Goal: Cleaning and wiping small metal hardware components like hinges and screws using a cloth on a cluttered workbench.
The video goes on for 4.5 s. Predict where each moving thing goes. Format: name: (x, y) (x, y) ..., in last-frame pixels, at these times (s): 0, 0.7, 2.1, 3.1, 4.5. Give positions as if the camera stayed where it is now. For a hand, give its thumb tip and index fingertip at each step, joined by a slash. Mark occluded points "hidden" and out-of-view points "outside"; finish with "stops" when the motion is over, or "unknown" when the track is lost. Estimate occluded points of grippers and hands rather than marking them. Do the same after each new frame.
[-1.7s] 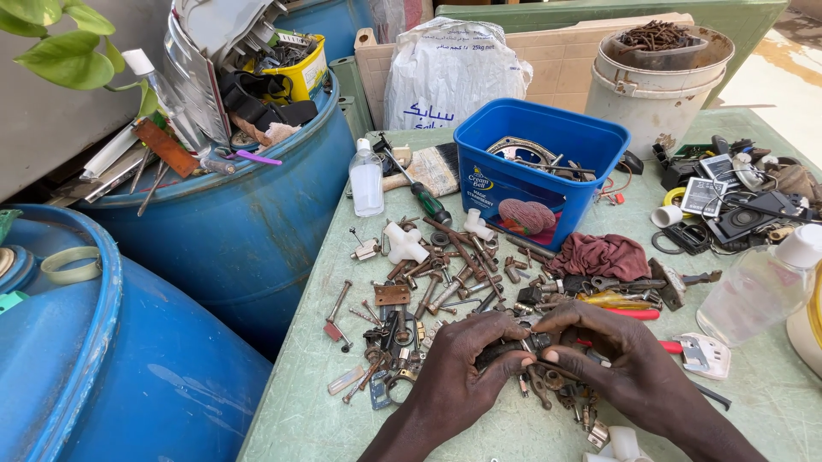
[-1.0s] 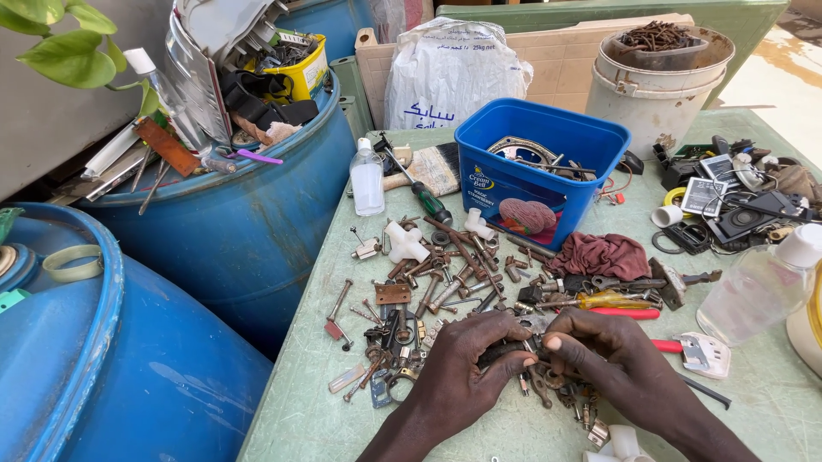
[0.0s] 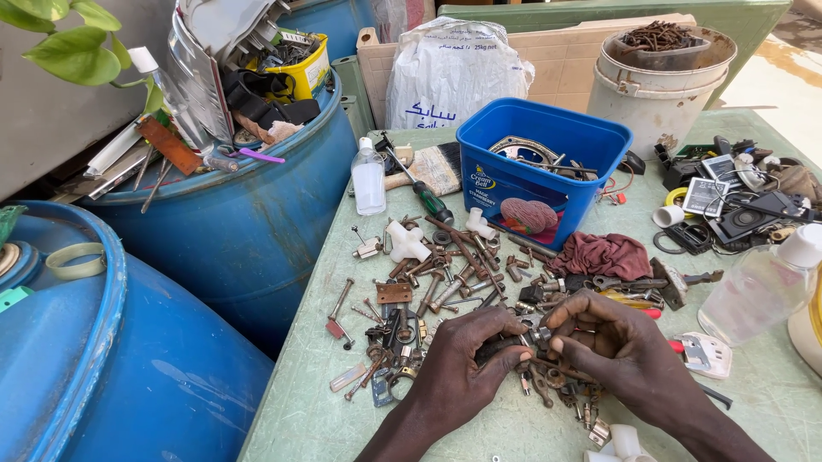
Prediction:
dark cylindrical fitting with silver collar: (502, 345) (498, 332) (487, 320) (486, 335) (505, 337)
small black-headed metal pin: (543, 339) (552, 321) (550, 325) (554, 312) (544, 333)
left hand: (532, 345)/(527, 341) (510, 333)/(521, 328) (478, 305)/(505, 282) (488, 308)/(517, 289) (525, 342)/(528, 325)
right hand: (551, 343)/(547, 332) (565, 326)/(545, 311) (567, 329)/(546, 314) (573, 316)/(553, 300) (548, 346)/(539, 330)

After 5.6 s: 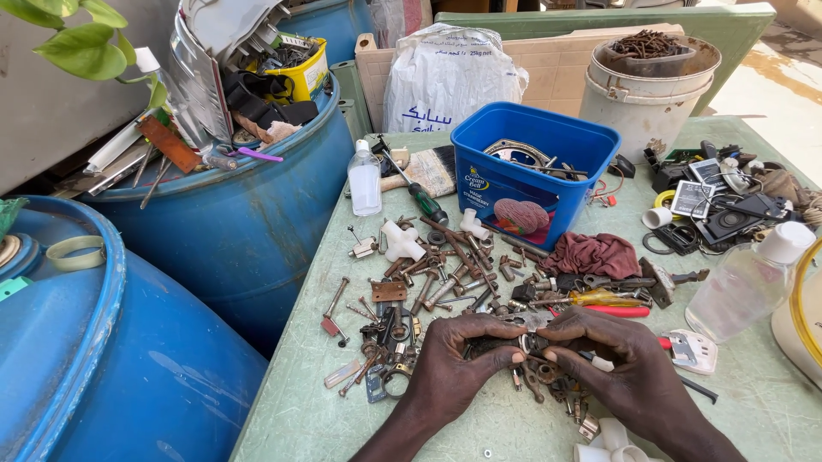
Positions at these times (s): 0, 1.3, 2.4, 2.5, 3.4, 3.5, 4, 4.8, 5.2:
right hand: (545, 354)/(536, 342) (545, 346)/(534, 333) (552, 336)/(573, 372) (551, 340)/(547, 356) (545, 354)/(545, 342) (551, 350)/(540, 336) (551, 342)/(530, 340) (542, 353)/(531, 326) (544, 350)/(538, 336)

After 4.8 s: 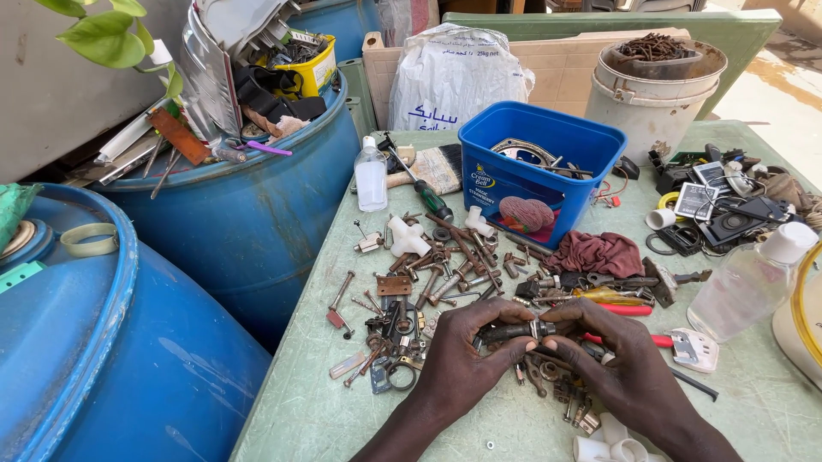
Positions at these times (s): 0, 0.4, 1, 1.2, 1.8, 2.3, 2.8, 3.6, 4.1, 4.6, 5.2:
dark cylindrical fitting with silver collar: (510, 331) (511, 329) (514, 329) (517, 335) (524, 333) (526, 336) (526, 339) (532, 341) (529, 338) stops
right hand: (545, 345)/(535, 319) (548, 343)/(542, 329) (547, 344)/(539, 325) (549, 336)/(530, 332) (553, 338)/(535, 337) (555, 330)/(568, 368) (554, 333)/(551, 356) (553, 327)/(573, 368) (556, 325)/(562, 370) (551, 343)/(545, 337) (554, 334)/(533, 340)

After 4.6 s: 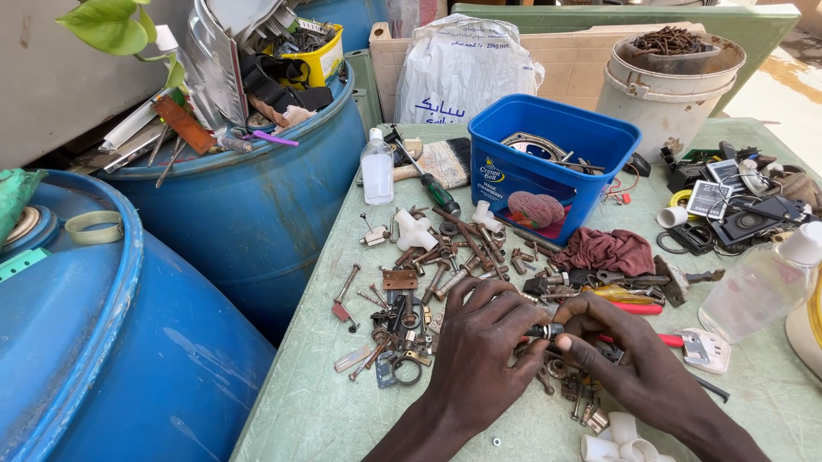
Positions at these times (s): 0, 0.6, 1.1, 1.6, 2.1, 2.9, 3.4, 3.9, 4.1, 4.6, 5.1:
dark cylindrical fitting with silver collar: (534, 331) (534, 333) (533, 335) (539, 340) hidden hidden (488, 332) (486, 337) (481, 331) (493, 342) (535, 365)
small silver screw: hidden hidden hidden hidden hidden hidden hidden hidden hidden (587, 378) (580, 361)
left hand: (542, 343)/(546, 320) (545, 344)/(546, 321) (545, 346)/(547, 320) (544, 343)/(554, 331) (549, 346)/(558, 315) (482, 299)/(495, 257) (514, 324)/(521, 304) (508, 330)/(518, 310) (502, 328)/(512, 309) (520, 342)/(522, 327) (563, 376)/(560, 355)
right hand: (558, 340)/(551, 334) (561, 331)/(539, 337) (559, 342)/(537, 325) (557, 333)/(568, 374) (547, 334)/(556, 366) unknown

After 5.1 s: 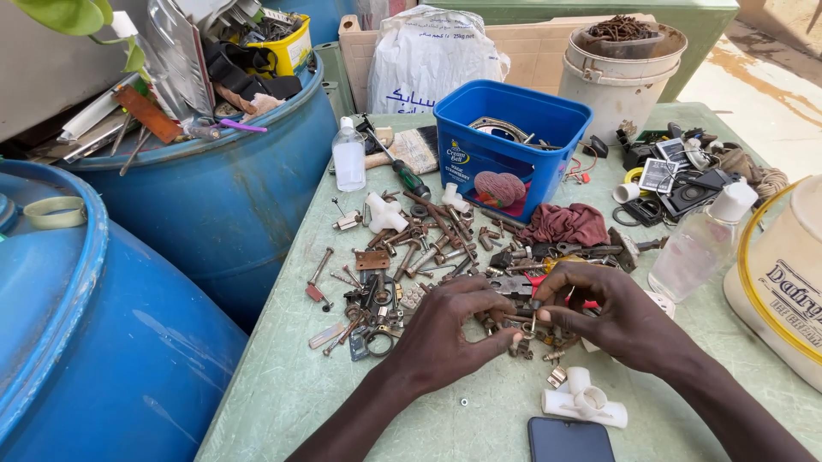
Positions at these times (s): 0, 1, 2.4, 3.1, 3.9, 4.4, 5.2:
small silver screw: (534, 321) (515, 309) (522, 291) (512, 295) stops
left hand: (517, 333)/(515, 316) (502, 312)/(510, 308) (495, 295)/(499, 283) (501, 298)/(506, 287) (506, 304)/(508, 290) stops
right hand: (534, 317)/(534, 312) (515, 329)/(510, 303) (527, 299)/(520, 285) (522, 302)/(516, 300) (524, 299)/(524, 312) (516, 305)/(520, 311) (515, 305)/(513, 316)

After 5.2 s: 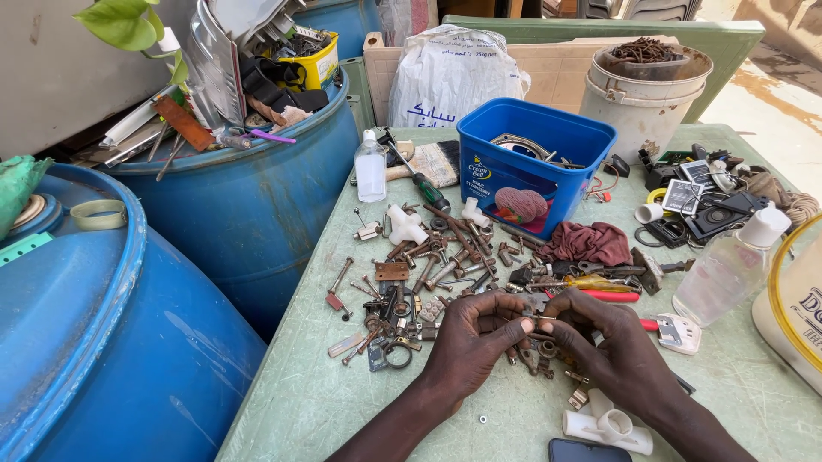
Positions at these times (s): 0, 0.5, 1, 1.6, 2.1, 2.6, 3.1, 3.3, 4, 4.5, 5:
small silver screw: (538, 320) (544, 321) (541, 316) (536, 313) (538, 315) (539, 314) (537, 313) (537, 315) (606, 73) hidden hidden
left hand: (534, 324)/(532, 315) (538, 329)/(536, 316) (532, 322)/(531, 311) (531, 320)/(529, 307) (531, 321)/(533, 309) (531, 321)/(533, 308) (531, 321)/(534, 309) (532, 322)/(533, 310) (504, 288)/(496, 248) (474, 281)/(465, 235) (517, 342)/(536, 342)
right hand: (541, 325)/(539, 336) (553, 313)/(569, 346) (548, 324)/(546, 331) (546, 324)/(540, 330) (551, 315)/(547, 347) (543, 323)/(545, 337) (546, 318)/(552, 350) (546, 318)/(558, 349) (614, 77)/(617, 88) (556, 168)/(554, 149) (571, 383)/(585, 387)

